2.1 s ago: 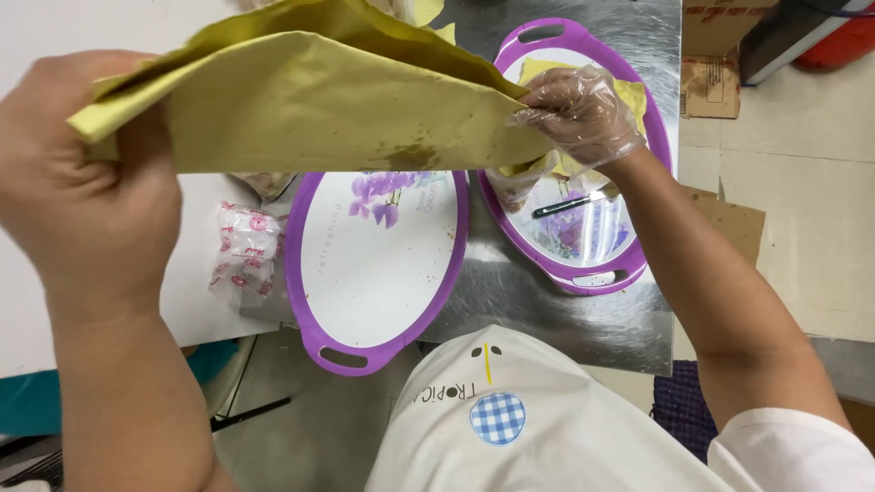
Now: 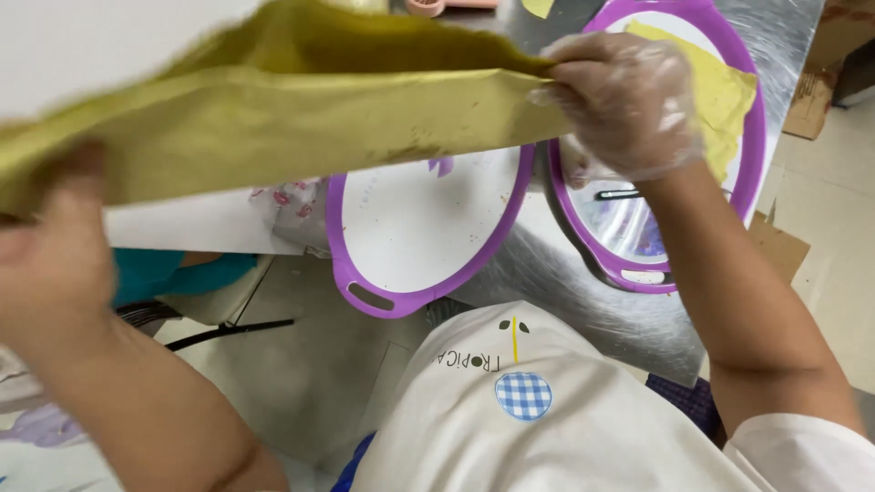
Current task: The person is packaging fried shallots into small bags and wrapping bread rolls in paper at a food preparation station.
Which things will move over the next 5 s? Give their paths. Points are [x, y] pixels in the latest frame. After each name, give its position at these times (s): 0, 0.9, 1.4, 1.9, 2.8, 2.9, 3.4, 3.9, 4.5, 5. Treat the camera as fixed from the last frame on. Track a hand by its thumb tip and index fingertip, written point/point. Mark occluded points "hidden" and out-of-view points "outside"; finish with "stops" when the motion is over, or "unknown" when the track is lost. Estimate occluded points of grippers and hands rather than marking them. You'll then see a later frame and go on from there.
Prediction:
large oil-stained yellow paper: [314, 102] [399, 185] [392, 145] [395, 146] [409, 173] stops
clear plastic glove: [632, 107] [537, 205] [544, 198] [514, 253] [547, 218] [582, 195] [654, 147] [531, 181] [454, 184] [431, 170]
left hand: [87, 145]/[22, 136] [319, 288]/[306, 279] [304, 243]/[296, 240] [307, 258]/[302, 250] [330, 286]/[318, 281] [331, 287]/[317, 281] [317, 289]/[289, 278] [513, 190]/[524, 160] [394, 154]/[389, 134] [395, 149]/[393, 149]
right hand: [542, 66]/[544, 78] [498, 183]/[487, 169] [512, 168]/[508, 147] [483, 226]/[482, 214] [546, 218]/[524, 214] [552, 171]/[541, 171] [609, 121]/[600, 108] [491, 156]/[496, 133] [618, 185]/[552, 179] [621, 211]/[621, 204]

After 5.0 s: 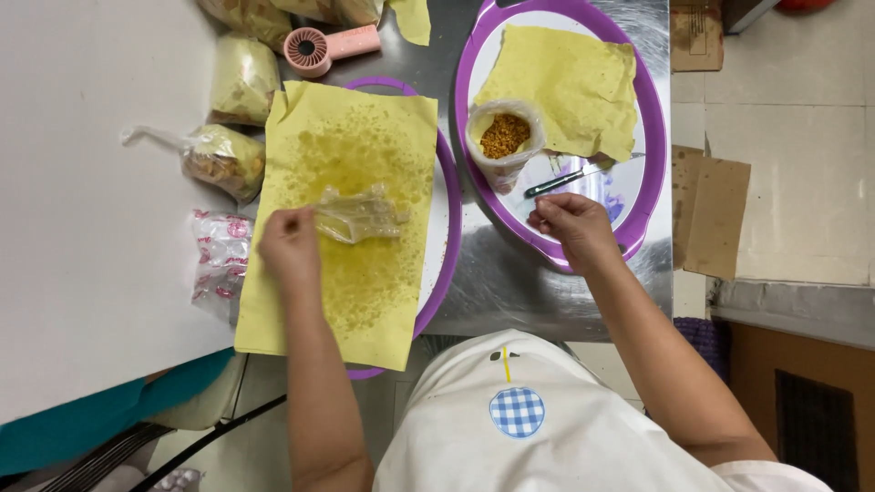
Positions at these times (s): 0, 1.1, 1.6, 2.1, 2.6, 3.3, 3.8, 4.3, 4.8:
paper-lined bag of fried shallots: [503, 142] [516, 134] [510, 133] [507, 135] [497, 124] [492, 150] [471, 167] [427, 170] [385, 249]
left hand: [312, 211]/[311, 212] [463, 102]/[472, 91] [515, 140]/[503, 101] [542, 165]/[533, 115] [489, 102]/[505, 104] [447, 102]/[483, 94] [401, 128]/[432, 129] [348, 124]/[373, 145] [323, 137]/[350, 179]
right hand: [541, 204]/[541, 197] [577, 112]/[581, 84] [524, 124]/[537, 112] [524, 134]/[529, 121] [563, 123]/[568, 90] [508, 154]/[543, 96] [502, 206]/[602, 107] [566, 211]/[578, 180] [541, 238]/[540, 231]

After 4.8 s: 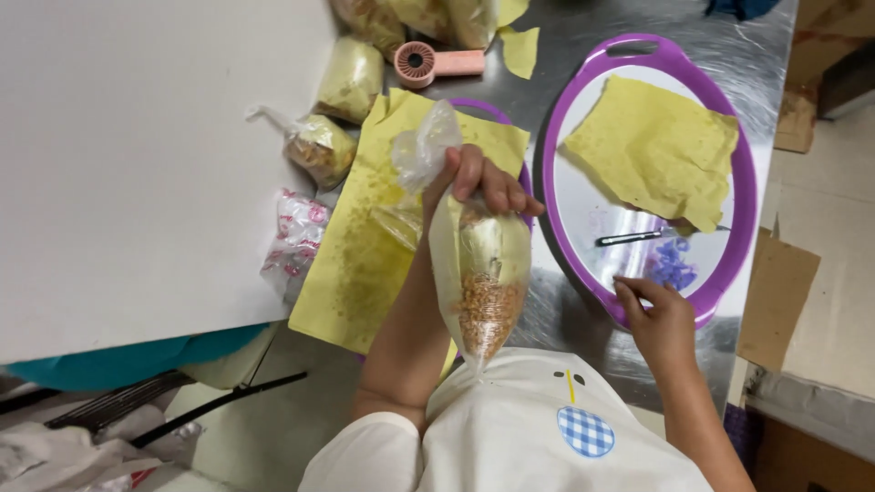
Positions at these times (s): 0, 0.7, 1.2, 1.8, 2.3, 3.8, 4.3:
paper-lined bag of fried shallots: [480, 267] [575, 255] [616, 282] [710, 282] [754, 306] [720, 318] [708, 336]
left hand: [452, 152]/[467, 195] [583, 229]/[596, 268] [570, 225]/[583, 258] [679, 236]/[696, 257] [790, 292]/[787, 284] [707, 280]/[719, 254] [711, 304]/[709, 335]
right hand: [613, 287]/[613, 279] [589, 290]/[643, 218] [799, 352]/[795, 314] outside [744, 362]/[748, 269] [697, 295]/[665, 280] [705, 321]/[694, 311]

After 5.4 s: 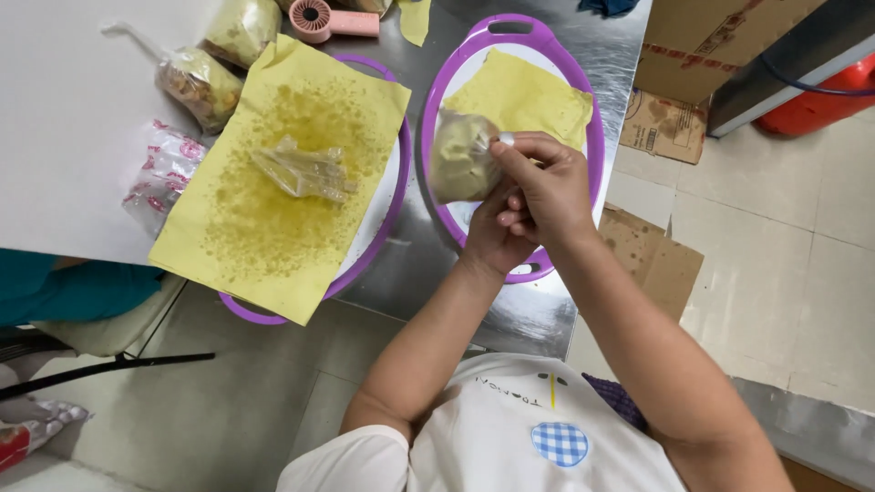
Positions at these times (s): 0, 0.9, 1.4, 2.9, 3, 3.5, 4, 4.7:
paper-lined bag of fried shallots: [463, 160] [501, 234] [501, 222] [502, 216] [502, 217] [505, 220] [517, 218] [518, 213]
left hand: [516, 179]/[515, 189] [506, 197]/[502, 207] [504, 198]/[496, 206] [498, 207]/[493, 194] [494, 207]/[492, 195] [512, 222]/[519, 208] [509, 227]/[517, 218] [518, 216]/[524, 217]
right hand: [499, 143]/[501, 149] [518, 193]/[514, 190] [504, 222]/[502, 210] [508, 204]/[519, 190] [513, 204]/[518, 191] [523, 219]/[526, 226] [526, 209]/[521, 219] [536, 208]/[533, 214]

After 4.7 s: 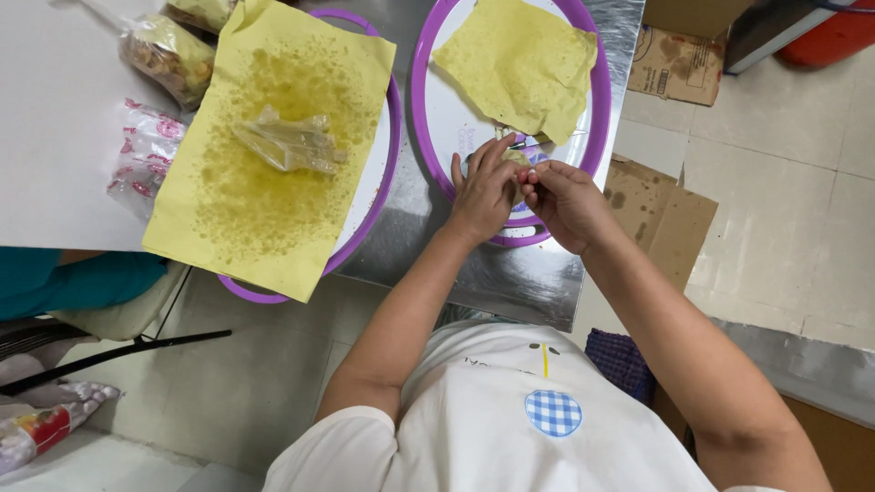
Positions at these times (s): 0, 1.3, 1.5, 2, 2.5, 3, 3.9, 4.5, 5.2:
paper-lined bag of fried shallots: [515, 175] [516, 173] [509, 169] [489, 135] [513, 139] [520, 168] [509, 166] stops
left hand: [516, 177]/[523, 178] [521, 182]/[487, 154] [507, 178]/[484, 152] [451, 133]/[471, 128] [488, 163]/[493, 118] [518, 213]/[496, 142] [476, 185]/[478, 151] [492, 192]/[479, 151] [447, 146]/[450, 107]
right hand: [535, 168]/[532, 175] [548, 183]/[550, 170] [533, 173]/[539, 163] [503, 182]/[543, 104] [519, 174]/[546, 111] [533, 189]/[557, 147] [538, 175]/[547, 155] [535, 183]/[558, 149] [518, 178]/[522, 145]

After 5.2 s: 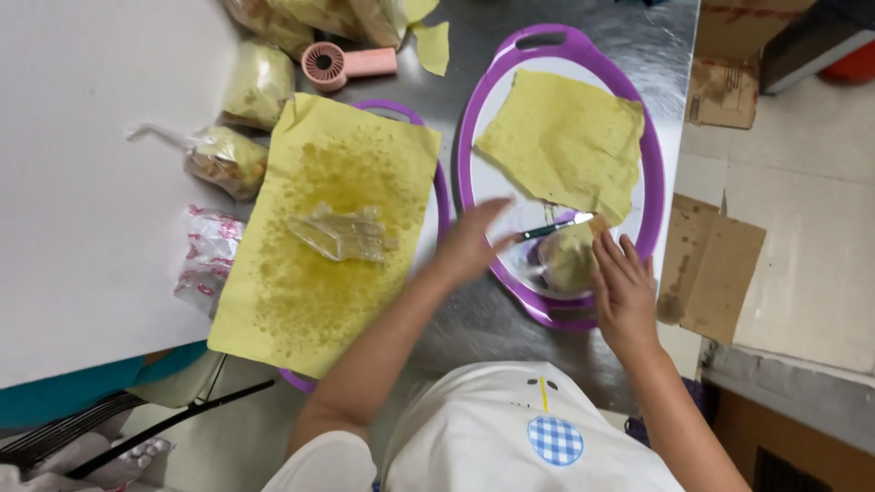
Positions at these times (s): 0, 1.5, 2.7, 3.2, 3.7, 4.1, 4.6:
clear bag of fried food with yellow liner: [376, 21] [479, 163] [483, 335] [498, 329] [496, 317] [490, 320] [479, 312]
left hand: [512, 240]/[513, 202] [450, 127]/[462, 129] [468, 326]/[455, 307] [470, 345]/[477, 337] [465, 331]/[465, 327] [459, 338]/[466, 313] [455, 349]/[462, 306]
right hand: [590, 275]/[593, 242] [569, 171]/[556, 153] [495, 338]/[487, 345] [516, 375]/[518, 366] [515, 353]/[505, 306] [510, 324]/[496, 331] [492, 329]/[498, 343]

